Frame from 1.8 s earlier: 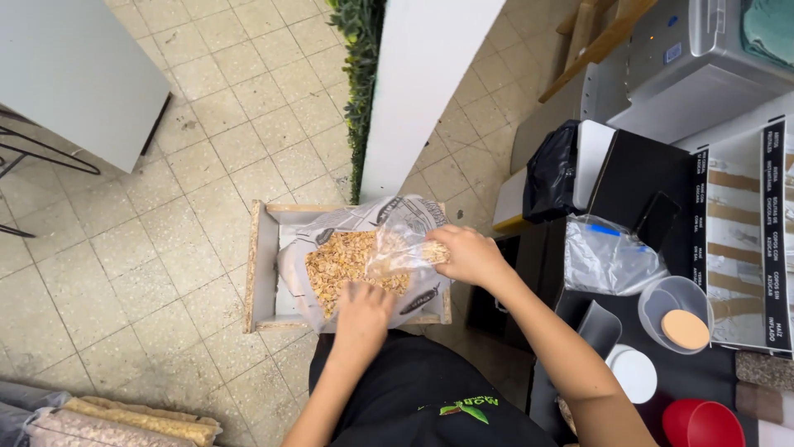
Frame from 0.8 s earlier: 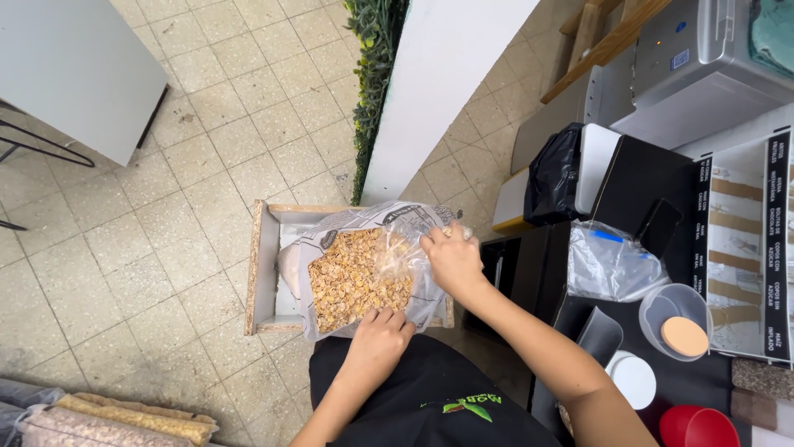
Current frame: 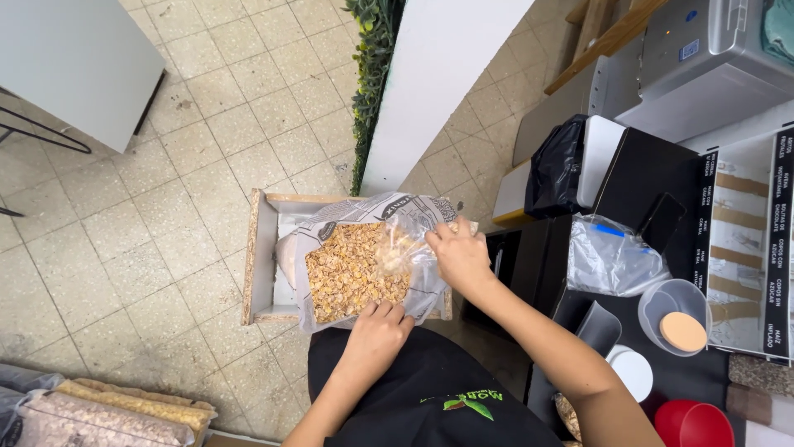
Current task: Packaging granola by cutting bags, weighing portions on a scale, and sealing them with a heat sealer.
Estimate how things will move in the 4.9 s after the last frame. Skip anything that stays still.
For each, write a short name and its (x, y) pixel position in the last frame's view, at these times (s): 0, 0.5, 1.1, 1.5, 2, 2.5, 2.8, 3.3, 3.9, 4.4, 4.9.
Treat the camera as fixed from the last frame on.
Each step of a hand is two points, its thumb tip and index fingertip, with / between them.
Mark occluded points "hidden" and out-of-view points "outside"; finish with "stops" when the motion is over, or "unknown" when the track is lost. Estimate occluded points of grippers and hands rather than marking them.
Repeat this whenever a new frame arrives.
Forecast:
small clear bag of granola: (407, 245) (420, 243) (426, 239) (433, 239) (422, 240) (484, 260) (562, 304) (687, 395) stops
left hand: (402, 325)/(403, 328) (404, 327)/(405, 331) (407, 333)/(407, 336) (407, 335)/(407, 335) (406, 330)/(404, 325) (440, 292)/(439, 262) (504, 309)/(514, 281) (511, 342)/(521, 326) (508, 348)/(518, 333) (509, 350)/(519, 336) (531, 362)/(541, 346)
right hand: (449, 261)/(434, 245) (453, 256)/(442, 238) (450, 246)/(442, 226) (454, 246)/(444, 225) (462, 249)/(451, 229) (484, 278)/(493, 256) (547, 321)/(574, 296) (675, 392)/(704, 399) (674, 414)/(706, 434) outside outside

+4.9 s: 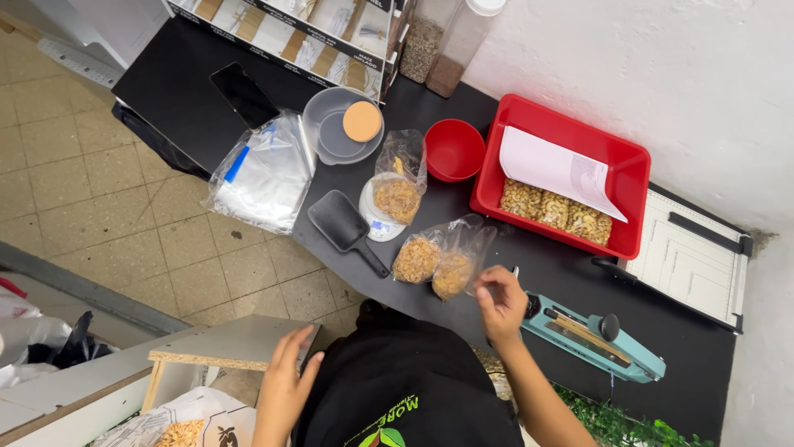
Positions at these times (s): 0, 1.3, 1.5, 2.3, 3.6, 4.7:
small clear bag of granola: (397, 190) (421, 234) (389, 279) outside outside outside
small clear bag of granola: (419, 257) (416, 327) (415, 341) outside outside outside
left hand: (320, 354)/(313, 325) (457, 272)/(453, 222) (434, 303)/(425, 253) outside outside outside
right hand: (479, 284)/(481, 279) (453, 261)/(449, 263) (424, 309)/(417, 315) outside outside outside

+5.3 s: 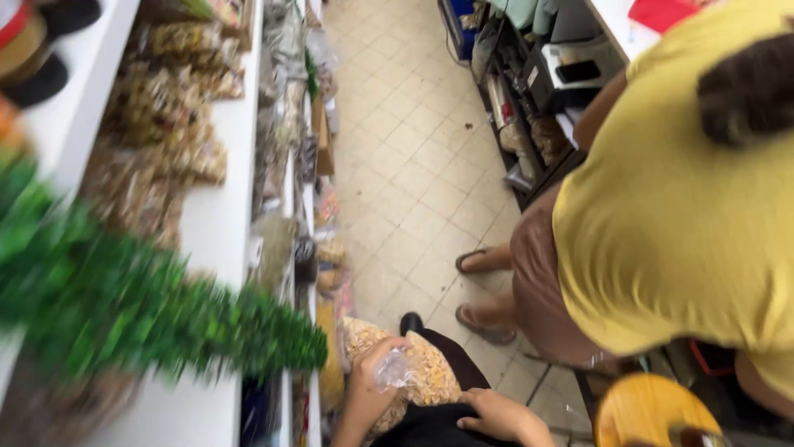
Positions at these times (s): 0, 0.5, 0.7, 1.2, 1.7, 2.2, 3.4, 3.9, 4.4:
small clear bag of granola: (370, 343) (381, 171) (381, 125) (439, 31) outside outside outside outside outside
small clear bag of granola: (429, 372) (428, 173) (423, 126) (459, 34) outside hidden outside outside outside
left hand: (402, 374)/(412, 349) (403, 195)/(411, 179) (402, 147)/(413, 135) (440, 53)/(455, 48) outside outside outside outside outside
right hand: (458, 423)/(459, 406) (450, 238)/(447, 228) (446, 194)/(445, 187) (449, 79)/(462, 72) (518, 23)/(557, 22) outside (699, 18)/(714, 13) (659, 8)/(684, 1) outside/(682, 2)

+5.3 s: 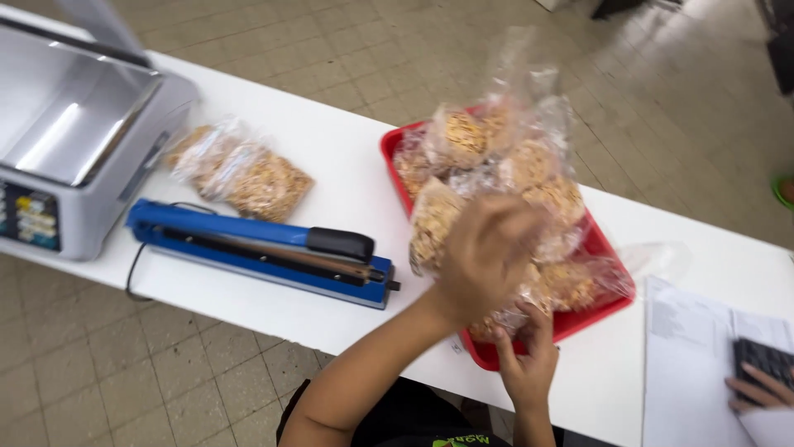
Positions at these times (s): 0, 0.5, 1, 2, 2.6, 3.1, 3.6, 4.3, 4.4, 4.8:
small clear bag of granola: (440, 226) (345, 326) (275, 341) (272, 312) (284, 328) (275, 302) (262, 294) (248, 298) (245, 300) (231, 293)
small clear bag of granola: (502, 317) (514, 288) stops
left hand: (534, 230)/(542, 213) (437, 399)/(457, 386) (283, 372)/(299, 374) (263, 345)/(276, 288) (264, 337)/(271, 296) (240, 301)/(243, 301) (239, 298)/(242, 277) (216, 287)/(220, 289) (217, 293)/(219, 290) (201, 294)/(183, 280)

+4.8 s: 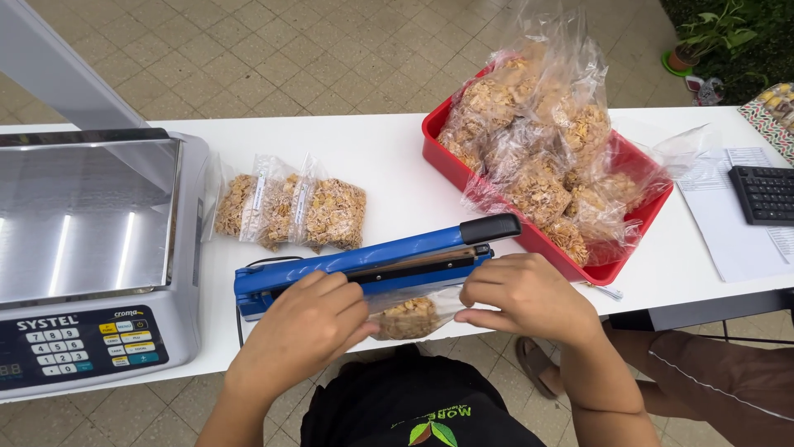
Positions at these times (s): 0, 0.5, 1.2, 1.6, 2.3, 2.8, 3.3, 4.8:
small clear bag of granola: (408, 314) (407, 311) (418, 315) (421, 317) (416, 316) (410, 326) (399, 336) (434, 348)
left hand: (377, 328)/(351, 324) (376, 331)/(355, 330) (408, 348)/(383, 298) (405, 347)/(391, 298) (392, 335)/(378, 302) (377, 328)/(377, 317) (338, 338)/(343, 340) (429, 406)/(418, 330)
right hand: (454, 315)/(475, 302) (457, 301)/(475, 291) (475, 299)/(477, 296) (455, 339)/(450, 284) (418, 363)/(425, 303) (411, 374)/(421, 314) (395, 385)/(409, 331) (443, 398)/(443, 341)

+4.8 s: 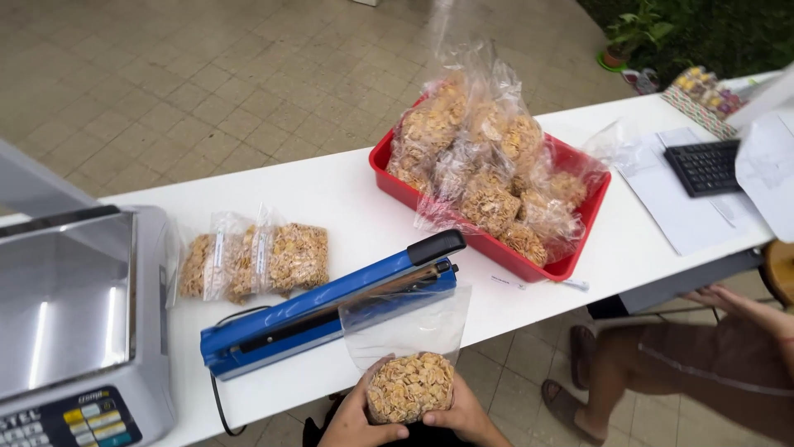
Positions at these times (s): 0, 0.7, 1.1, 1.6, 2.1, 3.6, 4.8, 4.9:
small clear bag of granola: (409, 370) (403, 348) (400, 355) (400, 366) (406, 363) (399, 365) (380, 354) (378, 354)
left hand: (408, 430)/(391, 355) (381, 369)/(385, 338) (394, 406)/(394, 337) (390, 407)/(384, 353) (365, 361)/(366, 344) (368, 375)/(385, 359) (351, 364)/(360, 349) (346, 363)/(355, 350)
right hand: (424, 419)/(421, 361) (411, 395)/(425, 344) (400, 409)/(420, 349) (408, 411)/(420, 350) (418, 404)/(427, 352) (409, 405)/(416, 354) (417, 344)/(426, 329) (415, 343)/(425, 327)

